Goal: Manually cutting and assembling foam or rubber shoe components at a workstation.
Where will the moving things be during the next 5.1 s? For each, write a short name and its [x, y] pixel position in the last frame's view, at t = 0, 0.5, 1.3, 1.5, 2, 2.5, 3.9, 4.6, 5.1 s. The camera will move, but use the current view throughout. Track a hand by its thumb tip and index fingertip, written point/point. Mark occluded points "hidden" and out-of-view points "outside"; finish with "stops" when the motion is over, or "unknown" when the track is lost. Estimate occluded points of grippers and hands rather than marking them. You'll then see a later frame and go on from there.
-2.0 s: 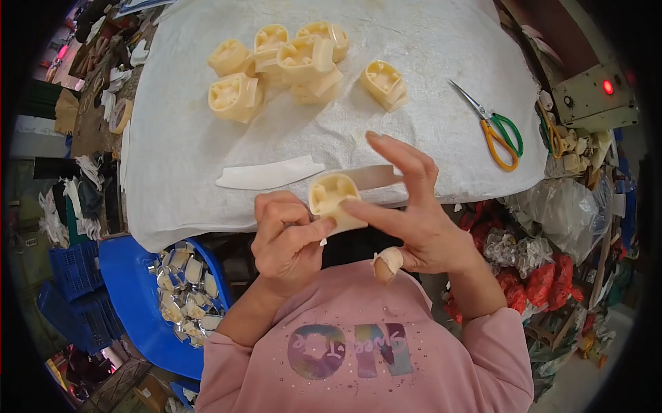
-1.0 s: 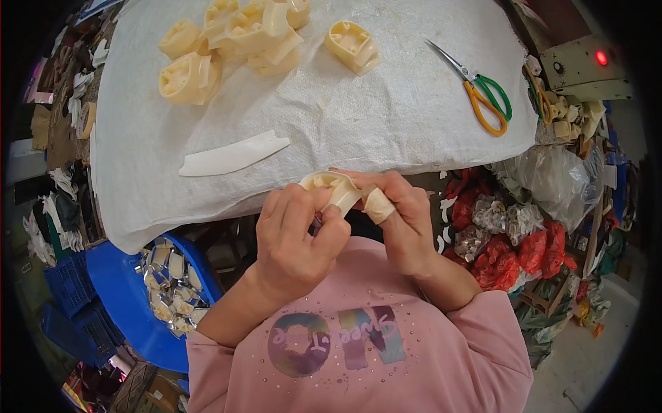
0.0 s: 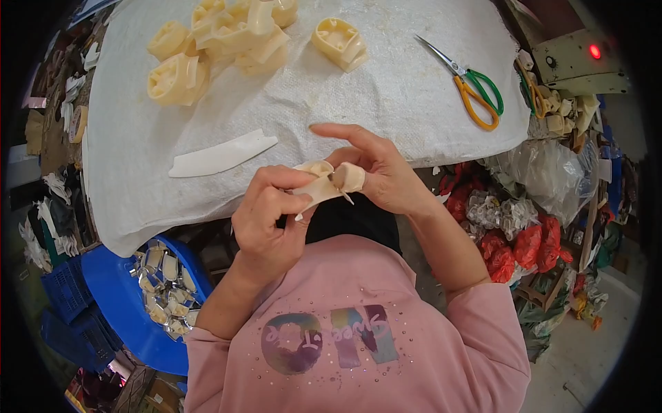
cream plastic shoe heel: [319, 183] [328, 187] [347, 208] [329, 193] [341, 178] [316, 197] [338, 217] [307, 189] [313, 188]
silver and white wrapping strip: [329, 171] [335, 170] [342, 193] [339, 177] [314, 172] [314, 170] [325, 192] [305, 160] [301, 161]
left hand: [312, 201]/[305, 204] [322, 192]/[310, 185] [341, 202]/[332, 191] [326, 189]/[315, 182] [336, 226]/[329, 197] [304, 192]/[313, 143] [301, 179]/[322, 134] [267, 166]/[284, 131] [283, 171]/[298, 149]
right hand: [329, 179]/[313, 135] [347, 184]/[332, 171] [345, 169]/[350, 175] [382, 134]/[367, 139] [350, 200]/[346, 122] [325, 219]/[332, 150] [330, 176]/[317, 177] [320, 184]/[299, 139] [331, 184]/[309, 149]

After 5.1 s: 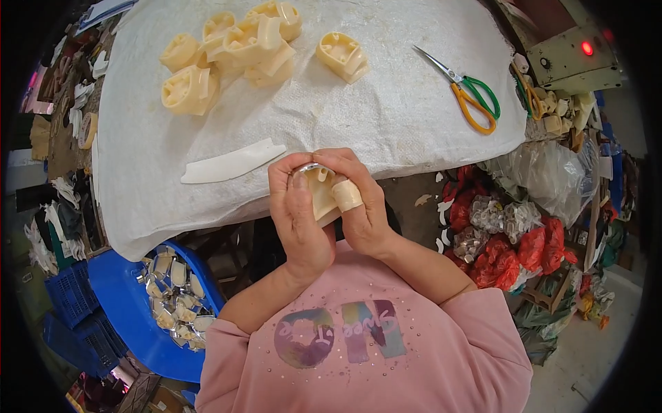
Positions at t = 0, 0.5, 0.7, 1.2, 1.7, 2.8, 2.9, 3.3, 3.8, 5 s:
cream plastic shoe heel: [321, 192] [318, 174] [315, 180] [314, 176] [313, 171] [334, 186] [336, 185] [329, 174] [325, 172] [342, 188]
silver and white wrapping strip: [309, 167] [298, 154] [294, 166] [303, 147] [310, 166] [338, 159] [340, 159] [339, 151] [334, 144] [354, 158]
left hand: [293, 176]/[306, 156] [311, 192]/[300, 135] [317, 200]/[301, 142] [247, 161]/[301, 135] [293, 187]/[299, 129] [335, 199]/[319, 159] [339, 197]/[322, 158] [342, 188]/[315, 157] [343, 181]/[309, 156] [356, 199]/[335, 172]
right hand: [338, 188]/[316, 156] [350, 169]/[316, 139] [339, 179]/[313, 146] [349, 161]/[317, 140] [325, 182]/[330, 142] [355, 152]/[337, 161] [355, 156]/[336, 156] [352, 148]/[327, 145] [349, 150]/[329, 135] [370, 168]/[343, 145]

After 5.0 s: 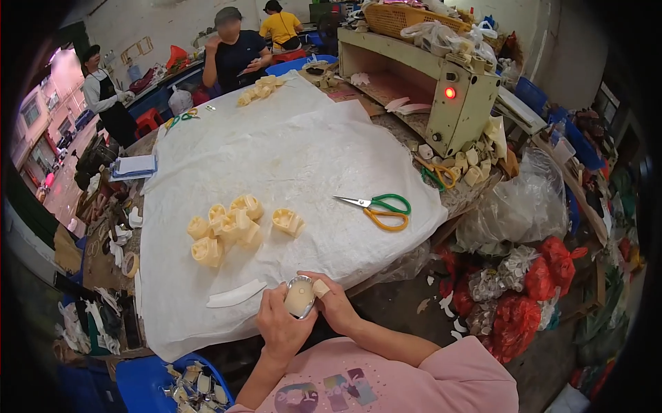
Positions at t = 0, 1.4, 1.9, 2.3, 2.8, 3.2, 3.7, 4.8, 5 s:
cream plastic shoe heel: [299, 297] [283, 297] [280, 299] [281, 303] [275, 303] [276, 301] [282, 300] [286, 297] [292, 304]
silver and white wrapping strip: [301, 279] [284, 279] [283, 282] [280, 284] [276, 285] [278, 284] [286, 284] [290, 279] [293, 284]
left hand: [310, 303]/[287, 286] [293, 301]/[272, 283] [293, 303]/[273, 290] [295, 307]/[272, 293] [291, 305]/[260, 288] [293, 302]/[262, 282] [294, 304]/[271, 281] [296, 304]/[271, 284] [299, 309]/[279, 287]
right hand: [313, 283]/[298, 274] [291, 288]/[281, 275] [284, 295]/[278, 277] [287, 287]/[278, 280] [284, 296]/[276, 280] [286, 299]/[280, 279] [286, 304]/[284, 279] [300, 281]/[290, 277] [300, 282]/[290, 282]

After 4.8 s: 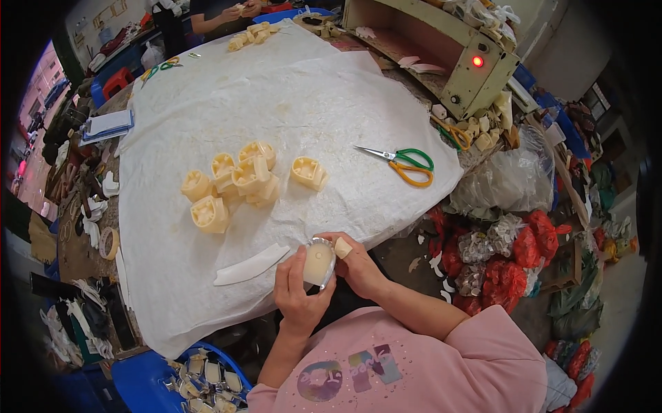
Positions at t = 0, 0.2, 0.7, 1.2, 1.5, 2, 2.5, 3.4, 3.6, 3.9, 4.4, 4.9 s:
cream plastic shoe heel: [318, 263] [325, 271] [331, 240] [336, 245] [313, 239] [314, 247] [329, 252] stops
silver and white wrapping strip: [321, 242] [324, 247] [338, 221] [340, 229] [301, 244] [302, 255] [314, 266] [326, 260] stops
scissors with green and yellow handles: [395, 158] [395, 158] [395, 158] [395, 158] [395, 158] [395, 158] [395, 158] [402, 211] [400, 251] [386, 267] [378, 266] [374, 271]
left hand: [328, 271]/[303, 250] [332, 277]/[314, 253] [338, 268]/[299, 229] [339, 258]/[323, 218] [326, 251]/[311, 223] [312, 259]/[303, 226] [337, 267]/[323, 236] [338, 264]/[331, 231] stops
right hand: [332, 243]/[316, 239] [332, 244]/[317, 245] [354, 217]/[333, 218] [355, 226]/[336, 225] [360, 231]/[345, 220] [344, 256]/[335, 239] [392, 202]/[387, 183] [408, 231]/[411, 199] [399, 272]/[392, 244] [394, 284]/[376, 271] [386, 283]/[370, 274] [381, 292]/[367, 276]

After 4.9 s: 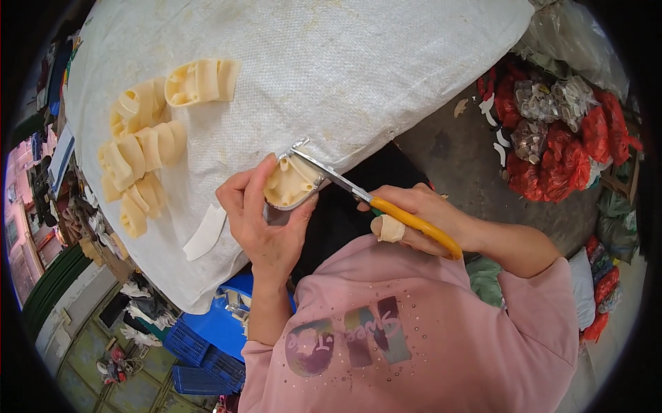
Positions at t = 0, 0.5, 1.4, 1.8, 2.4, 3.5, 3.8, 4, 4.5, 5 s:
cream plastic shoe heel: [292, 180] [293, 185] [286, 178] [282, 178] [285, 172] [288, 168] [290, 165] [282, 178] [231, 216] [243, 320]
silver and white wrapping strip: [277, 210] [273, 214] [274, 206] [272, 207] [273, 202] [281, 199] [282, 196] [269, 206] [231, 245] [239, 326]
scissors with green and yellow handles: [371, 200] [406, 189] [328, 70] [307, 61] [365, 101] [355, 97] [357, 97] [395, 78] [412, 14] outside
left hand: [311, 197]/[273, 159] [311, 205]/[274, 166] [310, 194]/[269, 156] [302, 194]/[262, 156] [301, 188]/[262, 155] [304, 184]/[264, 151] [305, 183]/[264, 149] [302, 192]/[256, 157] [254, 227]/[205, 211] [251, 316]/[237, 326]
right hand: [384, 235]/[362, 207] [411, 221]/[397, 164] [316, 108]/[279, 56] [294, 96]/[261, 49] [356, 132]/[313, 66] [359, 121]/[309, 65] [353, 128]/[307, 72] [386, 106]/[347, 46] [408, 28]/outside outside

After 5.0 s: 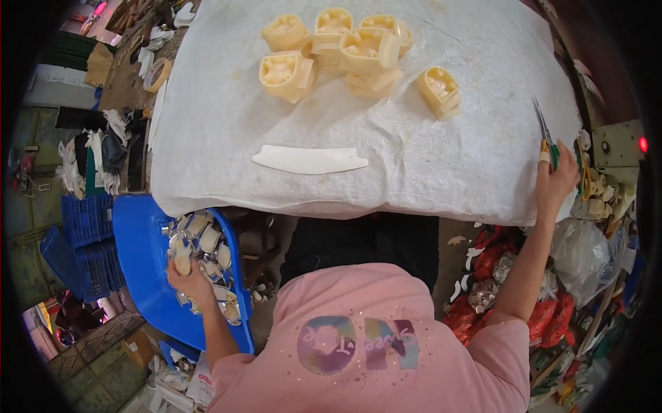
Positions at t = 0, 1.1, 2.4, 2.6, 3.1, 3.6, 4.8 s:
silver and white wrapping strip: [309, 160] [298, 162] [400, 77] [376, 133] [352, 152] [354, 155] [353, 184]
cream plastic shoe heel: [440, 90] [440, 90] [440, 90] [440, 90] [437, 91] [447, 74] [396, 210]
left hand: [194, 259]/[172, 256] [257, 209]/[252, 193] [309, 192]/[314, 170] [341, 192]/[342, 166] [344, 147]/[362, 127] [350, 155]/[368, 137] [351, 184]/[384, 165]
right hand: [549, 156]/[558, 138] [325, 180]/[315, 163] [419, 124]/[410, 104] [426, 166]/[413, 144] [463, 126]/[444, 86] [454, 97]/[452, 76] [409, 207]/[418, 199]

